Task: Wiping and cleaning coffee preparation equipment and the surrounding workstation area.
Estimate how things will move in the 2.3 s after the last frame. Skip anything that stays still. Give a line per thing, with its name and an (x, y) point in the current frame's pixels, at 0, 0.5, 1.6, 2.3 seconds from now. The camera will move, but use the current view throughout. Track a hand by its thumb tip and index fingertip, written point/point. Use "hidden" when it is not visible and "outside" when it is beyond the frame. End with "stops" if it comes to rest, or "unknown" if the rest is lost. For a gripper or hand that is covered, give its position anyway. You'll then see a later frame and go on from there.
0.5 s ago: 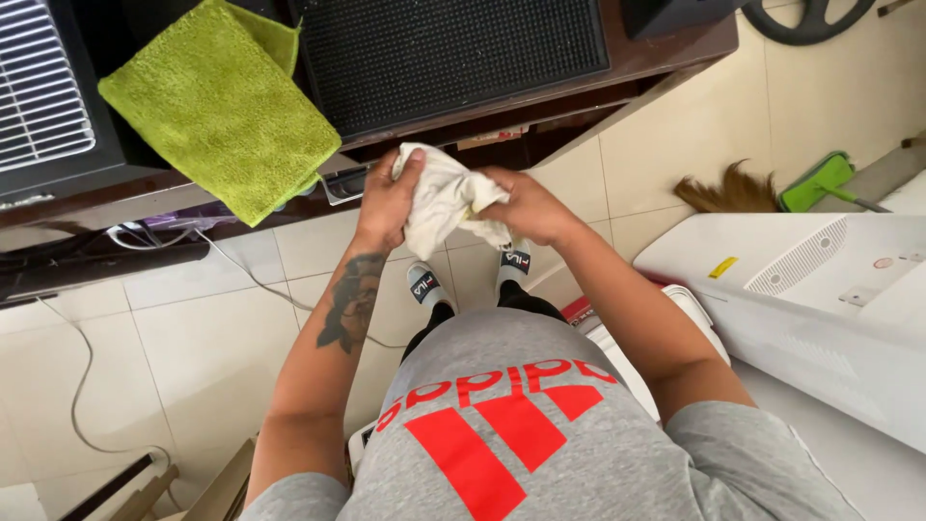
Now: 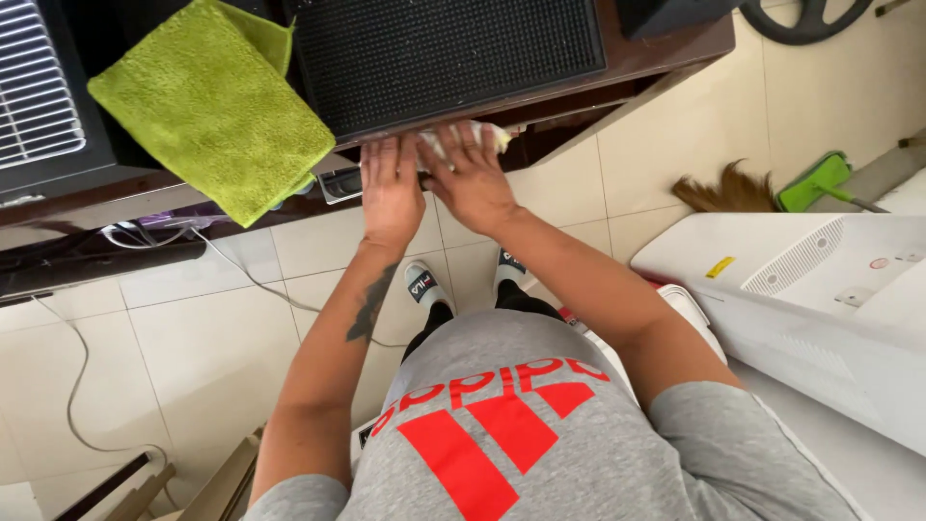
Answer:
white cleaning cloth: (460, 140) (480, 149) (470, 150) (509, 150)
left hand: (412, 171)/(408, 132) (455, 152)/(461, 131) (454, 173)/(445, 140) (490, 171)/(493, 140)
right hand: (429, 185)/(421, 140) (499, 149)/(484, 127) (481, 169)/(465, 137) (513, 169)/(516, 132)

